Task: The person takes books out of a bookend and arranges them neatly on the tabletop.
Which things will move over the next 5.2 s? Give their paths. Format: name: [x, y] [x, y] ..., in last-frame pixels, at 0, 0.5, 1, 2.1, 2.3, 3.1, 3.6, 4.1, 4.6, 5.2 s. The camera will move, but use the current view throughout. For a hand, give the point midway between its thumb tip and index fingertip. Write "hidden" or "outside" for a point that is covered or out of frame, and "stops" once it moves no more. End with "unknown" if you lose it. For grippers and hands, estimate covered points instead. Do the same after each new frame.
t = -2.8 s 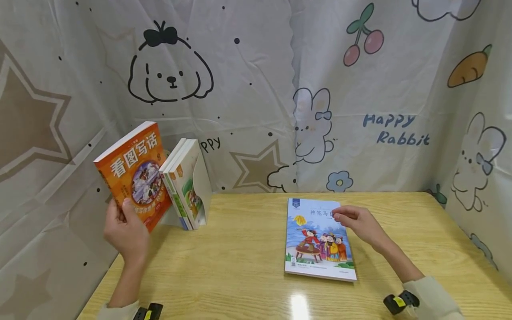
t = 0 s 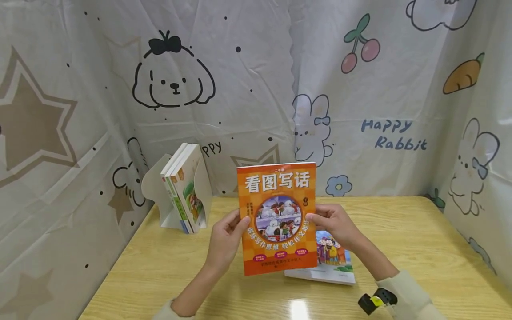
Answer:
orange book with white Chinese title: [278, 219] [300, 221] [314, 228] [318, 236] [318, 236] [318, 240] stops
left hand: [245, 211] [219, 210] [213, 209] [207, 210] [206, 210] [199, 209] [169, 196] [176, 194] [176, 199] [169, 206]
right hand: [297, 213] [320, 221] [327, 220] [331, 228] [331, 228] [332, 237] [335, 238] [339, 223] [338, 221] [337, 217]

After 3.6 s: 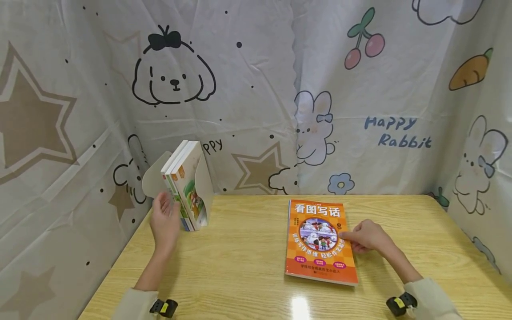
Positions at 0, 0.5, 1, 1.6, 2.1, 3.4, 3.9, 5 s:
blue-green fable book with tree cover: [171, 180] [171, 181] [169, 187] [165, 189] [153, 181] [106, 166] [109, 162] [241, 195]
left hand: [169, 194] [176, 192] [176, 197] [170, 204] [150, 203] [95, 193] [102, 195] [213, 211]
right hand: [337, 237] [341, 222] [340, 220] [339, 215] [335, 211] [334, 212] [332, 212] [305, 210]

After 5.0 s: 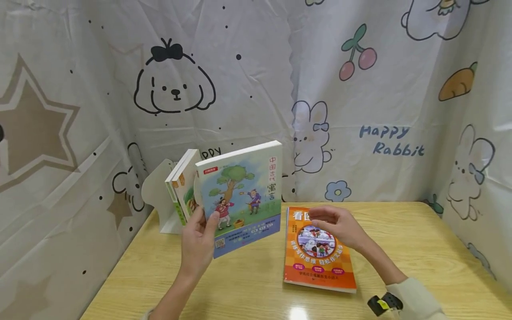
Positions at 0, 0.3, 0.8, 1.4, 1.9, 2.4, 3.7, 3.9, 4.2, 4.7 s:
blue-green fable book with tree cover: [241, 199] [260, 209] [275, 216] [284, 218] [301, 224] [312, 230] [318, 243] stops
left hand: [212, 216] [229, 222] [245, 219] [243, 216] [234, 214] [228, 213] [203, 208] [196, 208] [185, 206] [170, 199]
right hand: [303, 215] [295, 215] [293, 212] [301, 212] [316, 217] [324, 223] [327, 234] [327, 236] [328, 239] [333, 242]

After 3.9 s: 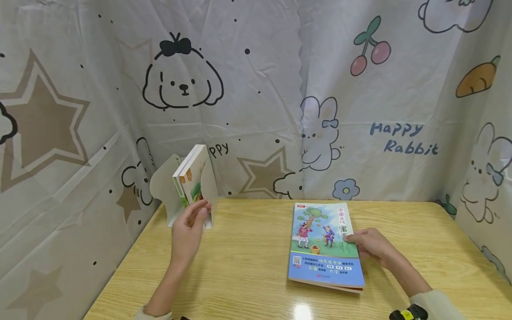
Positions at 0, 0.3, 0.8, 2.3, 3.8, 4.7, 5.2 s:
green and white JINGDIAN book: [183, 184] [183, 184] [183, 184] [173, 193] [134, 163] [228, 187] [258, 201]
left hand: [203, 204] [192, 202] [178, 195] [175, 204] [121, 190] [201, 202] [223, 208]
right hand: [334, 235] [336, 238] [341, 241] [342, 221] [337, 217] [308, 204] [291, 202]

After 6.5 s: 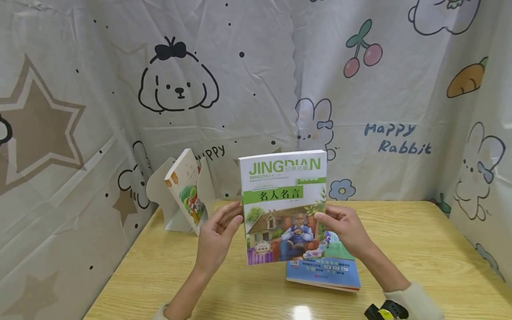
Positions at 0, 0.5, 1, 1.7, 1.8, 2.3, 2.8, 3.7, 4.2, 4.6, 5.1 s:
green and white JINGDIAN book: [284, 208] [297, 210] [310, 221] [323, 236] [323, 237] [319, 236] [316, 237] [319, 237] stops
cream book with cartoon house cover: [186, 190] [186, 190] [186, 190] [186, 190] [186, 190] [186, 190] [186, 190] [187, 190] [186, 191] [184, 192] [177, 182]
left hand: [235, 208] [219, 209] [214, 209] [213, 208] [213, 208] [207, 207] [184, 203] [183, 198] [185, 201] [181, 203] [171, 195]
right hand: [310, 217] [319, 217] [331, 225] [336, 233] [336, 234] [336, 235] [335, 238] [341, 243] [343, 235] [344, 228] [340, 222]

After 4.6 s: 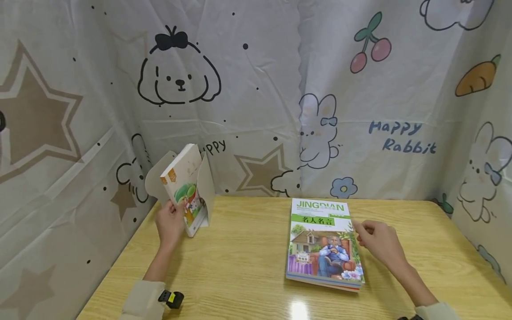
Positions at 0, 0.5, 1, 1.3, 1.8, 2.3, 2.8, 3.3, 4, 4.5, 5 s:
cream book with cartoon house cover: [184, 188] [177, 178] [165, 168] [159, 161] [180, 166] [212, 176] [251, 198] [276, 212] [287, 221] [301, 219] [314, 226]
left hand: [181, 198] [171, 191] [154, 183] [146, 180] [158, 183] [189, 190] [221, 207] [241, 212] [251, 214] [240, 211] [236, 212]
right hand: [346, 227] [342, 221] [342, 216] [341, 215] [333, 213] [314, 210] [297, 210] [294, 212] [304, 218] [316, 218] [327, 220]

